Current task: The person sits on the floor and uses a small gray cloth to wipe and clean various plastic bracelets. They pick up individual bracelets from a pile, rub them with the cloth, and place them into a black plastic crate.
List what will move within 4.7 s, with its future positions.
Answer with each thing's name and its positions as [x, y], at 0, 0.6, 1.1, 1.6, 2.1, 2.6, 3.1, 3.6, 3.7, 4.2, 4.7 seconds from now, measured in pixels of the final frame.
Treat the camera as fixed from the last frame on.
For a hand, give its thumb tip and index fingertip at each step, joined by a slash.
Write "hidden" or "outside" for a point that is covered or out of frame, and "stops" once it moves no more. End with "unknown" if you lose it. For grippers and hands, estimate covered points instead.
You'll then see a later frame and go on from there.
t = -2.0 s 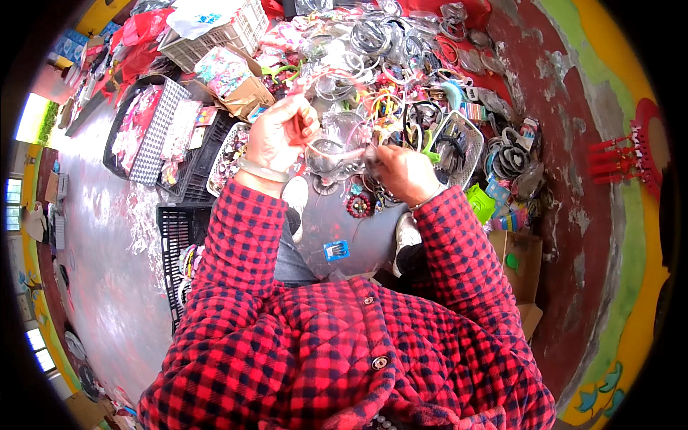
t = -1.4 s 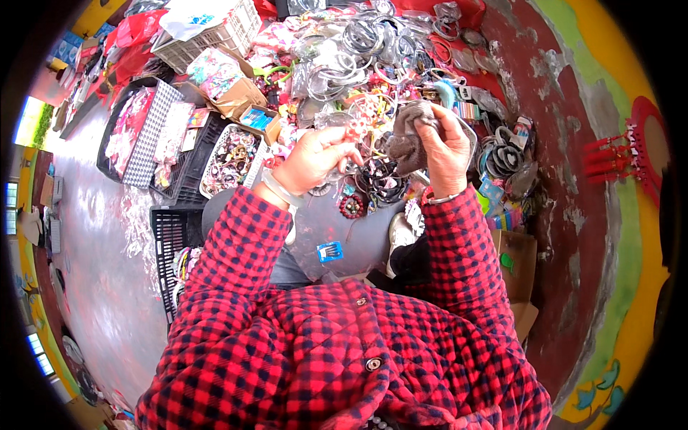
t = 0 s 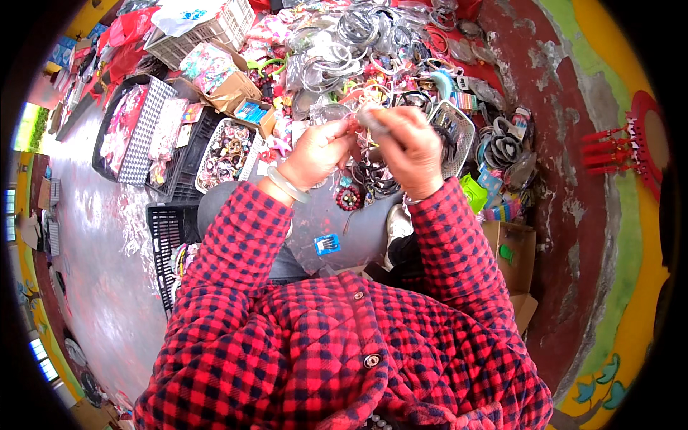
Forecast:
small gray cloth: [372, 125] [384, 148] [385, 155] [378, 161] [393, 141] [390, 142] [413, 129] [350, 155] [358, 138] [351, 157] [361, 164]
pink headband with flower decoration: [355, 123] [358, 111] [356, 109] [354, 110] [364, 125] [369, 121] [343, 110] [335, 101] [338, 101] [329, 121] [337, 125]
left hand: [349, 139]/[362, 138] [347, 133]/[358, 133] [343, 130]/[354, 134] [343, 130]/[357, 127] [342, 143]/[361, 140] [349, 140]/[368, 140] [319, 113]/[335, 106] [334, 114]/[345, 103] [330, 111]/[346, 106] [311, 100]/[322, 106] [320, 107]/[329, 108]
right hand: [384, 131]/[379, 111] [390, 131]/[386, 112] [407, 120]/[401, 101] [394, 133]/[381, 116] [407, 116]/[401, 98] [403, 116]/[401, 98] [438, 106]/[427, 91] [346, 138]/[341, 120] [351, 136]/[347, 124] [364, 141]/[350, 141] [361, 144]/[352, 141]

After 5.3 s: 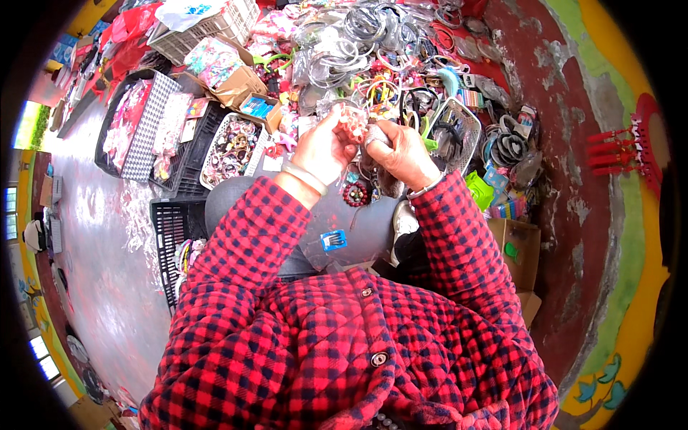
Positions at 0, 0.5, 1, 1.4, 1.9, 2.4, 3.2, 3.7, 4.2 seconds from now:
small gray cloth: [375, 145] [374, 154] [367, 147] [374, 145] [361, 150] [416, 137] [393, 141] [355, 121] [437, 147]
pink headband with flower decoration: [351, 124] [348, 120] [330, 110] [344, 106] [335, 94] [304, 84] [334, 112] [347, 106] [376, 98]
left hand: [337, 105]/[349, 112] [328, 97]/[342, 106] [304, 84]/[309, 97] [303, 85]/[331, 94] [296, 82]/[314, 86] [261, 76]/[285, 74] [303, 87]/[339, 91] [331, 97]/[371, 100] [359, 117]/[369, 114]
right hand: [373, 143]/[376, 143] [371, 146]/[369, 143] [372, 149]/[365, 145] [381, 143]/[376, 131] [376, 156]/[372, 147] [420, 125]/[418, 119] [405, 127]/[395, 109] [366, 137]/[358, 121] [462, 112]/[448, 87]

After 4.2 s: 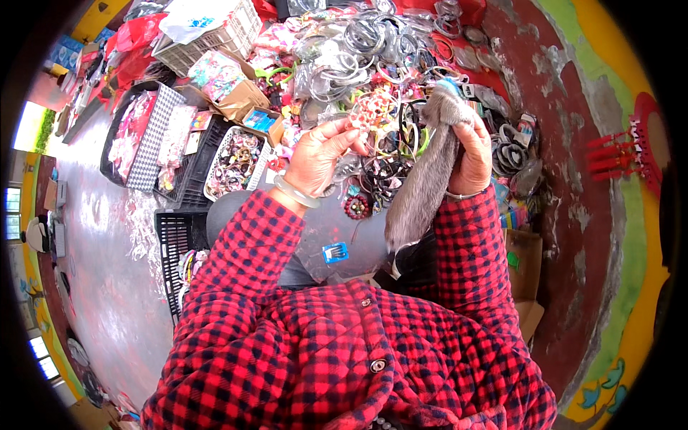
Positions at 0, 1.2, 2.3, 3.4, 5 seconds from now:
small gray cloth: [430, 161] [391, 166] [426, 146] [367, 138] [412, 127]
pink headband with flower decoration: [370, 114] [373, 121] [367, 123] [354, 135] [368, 129]
left hand: [353, 133]/[364, 130] [363, 142]/[370, 129] [341, 129]/[353, 128] [360, 155]/[369, 146] [335, 135]/[344, 125]
right hand: [454, 125]/[441, 100] [413, 140]/[404, 121] [451, 125]/[432, 106] [390, 151]/[373, 123] [424, 126]/[425, 100]

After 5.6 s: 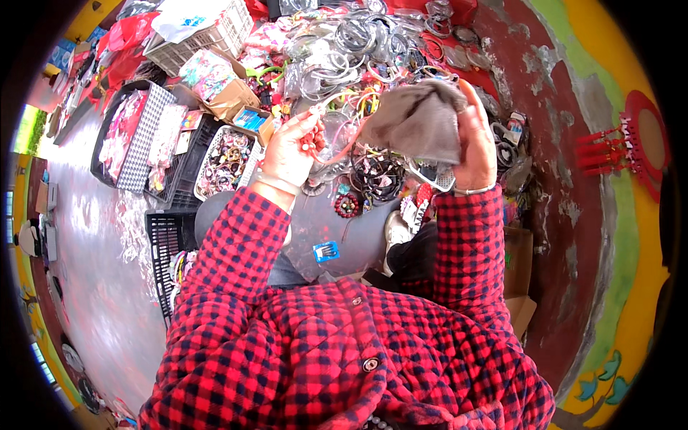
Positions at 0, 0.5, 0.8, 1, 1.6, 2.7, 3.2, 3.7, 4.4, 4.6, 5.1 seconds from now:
small gray cloth: [417, 121] [414, 129] [360, 154] [355, 143] [355, 147] [359, 146] [353, 152] [351, 154] [371, 142] [403, 135] [382, 137]
pink headband with flower decoration: [338, 125] [332, 124] [321, 127] [325, 126] [333, 133] [329, 117] [340, 120] [335, 115] [307, 101] [310, 106] [357, 147]
left hand: [311, 117]/[317, 110] [299, 110]/[312, 113] [305, 109]/[316, 112] [314, 117]/[330, 108] [322, 117]/[346, 115] [303, 101]/[328, 108] [323, 114]/[338, 119] [301, 103]/[319, 112] [263, 94]/[278, 105] [286, 103]/[304, 115] [346, 157]/[346, 174]
right hand: [461, 108]/[450, 87] [424, 125]/[414, 113] [374, 153]/[359, 146] [355, 167]/[348, 160] [347, 159]/[354, 157] [352, 160]/[357, 154] [350, 162]/[352, 153] [351, 171]/[358, 164] [372, 153]/[373, 146] [422, 116]/[408, 108] [388, 150]/[377, 132]

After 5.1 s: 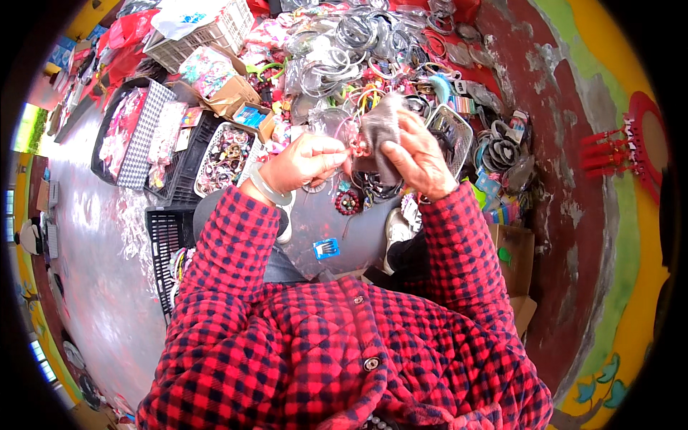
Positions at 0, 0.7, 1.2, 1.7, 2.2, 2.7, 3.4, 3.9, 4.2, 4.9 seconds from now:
small gray cloth: [381, 134] [379, 145] [376, 129] [384, 154] [381, 133] [394, 153] [390, 156] [381, 164] [396, 158] [401, 139]
pink headband with flower decoration: [356, 145] [360, 153] [353, 143] [366, 158] [361, 145] [368, 145] [364, 138] [358, 166] [356, 159] [315, 123]
left hand: [344, 155]/[344, 172] [348, 160]/[344, 176] [347, 163]/[347, 178] [356, 165]/[353, 177] [336, 153]/[336, 171] [337, 155]/[338, 171] [327, 143]/[338, 159] [358, 179]/[364, 176] [346, 175]/[353, 166] [295, 103]/[313, 101]
right hand: [387, 148]/[376, 130] [383, 141]/[371, 133] [383, 155]/[374, 142] [391, 128]/[381, 123] [387, 142]/[376, 128] [410, 121]/[393, 118] [407, 123]/[391, 123] [376, 146]/[378, 159] [395, 131]/[387, 141] [425, 117]/[406, 104]

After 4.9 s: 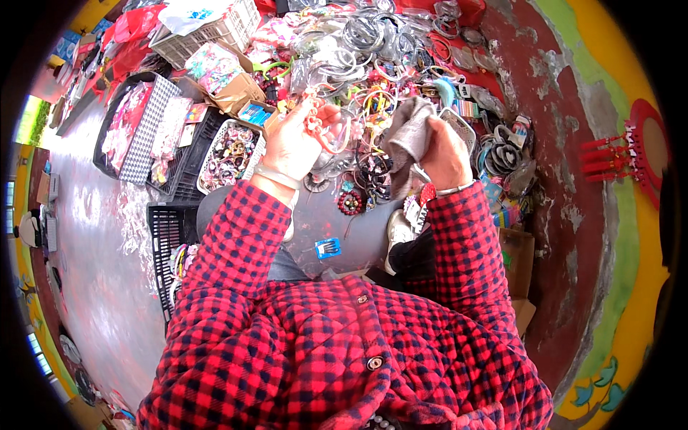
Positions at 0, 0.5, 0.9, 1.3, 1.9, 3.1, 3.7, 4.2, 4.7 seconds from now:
small gray cloth: [407, 140] [358, 150] [354, 154] [359, 150] [358, 146] [391, 186] [387, 193] [386, 196] [383, 190]
pink headband with flower decoration: [323, 121] [343, 124] [337, 125] [323, 118] [312, 131] [152, 262] [154, 253] [170, 254] [177, 253]
left hand: [303, 101]/[321, 100] [332, 114]/[348, 105] [319, 104]/[337, 104] [296, 93]/[314, 95] [277, 123]/[300, 120] [154, 270]/[149, 264] [153, 261]/[151, 254] [169, 263]/[166, 257] [171, 259]/[173, 257]
right hand: [431, 119]/[413, 106] [356, 147]/[362, 144] [354, 154]/[356, 144] [362, 166]/[368, 159] [355, 178]/[354, 172] [389, 166]/[393, 161] [386, 170]/[391, 168] [386, 174]/[392, 170] [380, 177]/[391, 178]

